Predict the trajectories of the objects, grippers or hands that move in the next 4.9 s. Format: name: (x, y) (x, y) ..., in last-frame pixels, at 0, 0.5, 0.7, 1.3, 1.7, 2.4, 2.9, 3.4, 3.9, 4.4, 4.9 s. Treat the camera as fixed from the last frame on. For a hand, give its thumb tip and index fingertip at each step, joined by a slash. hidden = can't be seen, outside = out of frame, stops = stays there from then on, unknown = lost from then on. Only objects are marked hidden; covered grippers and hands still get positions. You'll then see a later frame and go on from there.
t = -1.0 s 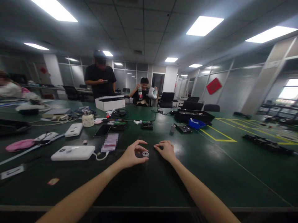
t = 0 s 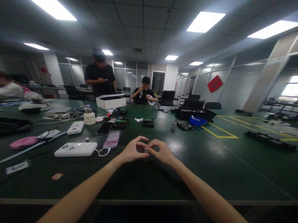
left hand: (149, 156)/(149, 141) (149, 150)/(147, 139) (149, 150)/(148, 140) (136, 142)/(134, 138) (143, 142)/(140, 137) (148, 151)/(146, 143) (148, 153)/(148, 142) (147, 158)/(147, 145) (147, 154)/(147, 142) (147, 146)/(146, 141) (150, 152)/(149, 143)
right hand: (147, 149)/(147, 150) (148, 158)/(147, 148) (145, 159)/(146, 151) (145, 159)/(147, 152) (145, 159)/(146, 152) (145, 159)/(146, 153) (149, 151)/(147, 143) (153, 137)/(152, 137) (153, 139)/(152, 138) (146, 149)/(147, 151) (145, 157)/(147, 152)

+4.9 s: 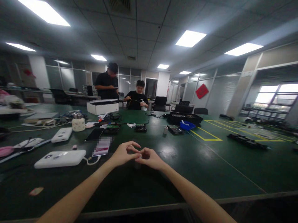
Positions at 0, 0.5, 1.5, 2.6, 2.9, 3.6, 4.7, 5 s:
left hand: (141, 157)/(140, 148) (128, 144)/(125, 144) (140, 153)/(136, 150) (139, 165)/(141, 152) (139, 165)/(142, 155) (138, 166)/(141, 154) (140, 156)/(139, 146) (135, 142)/(131, 137)
right hand: (136, 162)/(138, 157) (136, 162)/(138, 157) (136, 161)/(136, 158) (145, 144)/(146, 144) (145, 146)/(146, 147) (137, 154)/(138, 155) (140, 161)/(139, 148) (138, 165)/(138, 148)

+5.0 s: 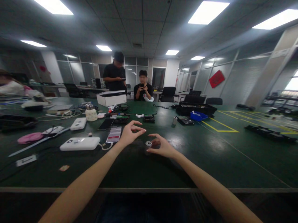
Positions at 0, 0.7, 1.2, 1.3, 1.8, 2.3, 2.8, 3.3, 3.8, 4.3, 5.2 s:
left hand: (145, 131)/(141, 126) (148, 138)/(145, 131) (151, 143)/(149, 137) (151, 146)/(149, 136) (150, 150)/(148, 137) (150, 150)/(148, 138) (150, 150)/(149, 137) (148, 144)/(148, 141) (138, 136)/(136, 135) (145, 136)/(146, 135) (149, 141)/(149, 136)
right hand: (148, 152)/(148, 137) (148, 153)/(146, 145) (148, 153)/(147, 147) (150, 153)/(147, 145) (147, 144)/(146, 143) (158, 136)/(158, 135) (147, 142)/(147, 143) (147, 152)/(147, 143) (147, 152)/(146, 145) (147, 152)/(146, 145) (149, 148)/(147, 141)

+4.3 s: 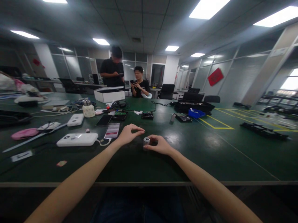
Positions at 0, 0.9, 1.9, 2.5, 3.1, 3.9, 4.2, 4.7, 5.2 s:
left hand: (143, 133)/(144, 131) (147, 137)/(148, 133) (137, 128)/(137, 136) (143, 129)/(143, 134) (149, 140)/(147, 137) (139, 134)/(138, 133) (146, 137)/(147, 136) (146, 138)/(148, 135) (137, 135)/(134, 140)
right hand: (145, 148)/(144, 141) (147, 144)/(145, 138) (154, 132)/(154, 131) (146, 138)/(144, 137) (146, 146)/(145, 137) (146, 149)/(145, 142) (146, 149)/(145, 142) (148, 146)/(145, 136) (148, 134)/(147, 134)

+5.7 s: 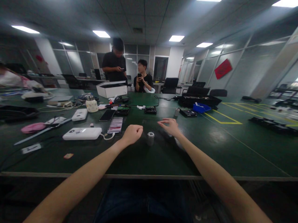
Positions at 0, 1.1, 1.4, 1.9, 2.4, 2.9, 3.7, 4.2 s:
left hand: (140, 129)/(138, 135) (151, 134)/(151, 133) (151, 133)/(152, 132) (141, 128)/(140, 127) (149, 134)/(151, 132) (152, 134)/(152, 133) (138, 126)/(138, 133) (139, 127)/(138, 134)
right hand: (159, 124)/(158, 123) (150, 143)/(148, 136) (150, 143)/(149, 137) (150, 143)/(148, 136) (150, 143)/(149, 137) (150, 143)/(149, 137) (159, 124)/(158, 123) (155, 127)/(152, 125)

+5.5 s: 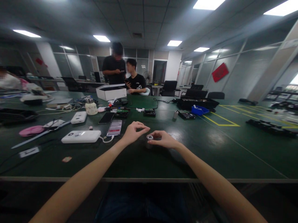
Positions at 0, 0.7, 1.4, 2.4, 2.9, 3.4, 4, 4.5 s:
left hand: (148, 130)/(148, 129) (147, 130)/(147, 128) (143, 128)/(148, 128) (139, 130)/(138, 137) (149, 134)/(149, 132) (143, 128)/(142, 128) (151, 136)/(152, 135) (140, 126)/(145, 126)
right hand: (149, 143)/(148, 138) (149, 143)/(148, 139) (150, 136)/(148, 135) (151, 134)/(150, 133) (149, 141)/(150, 134) (148, 144)/(147, 138) (148, 144)/(148, 139) (149, 136)/(149, 136)

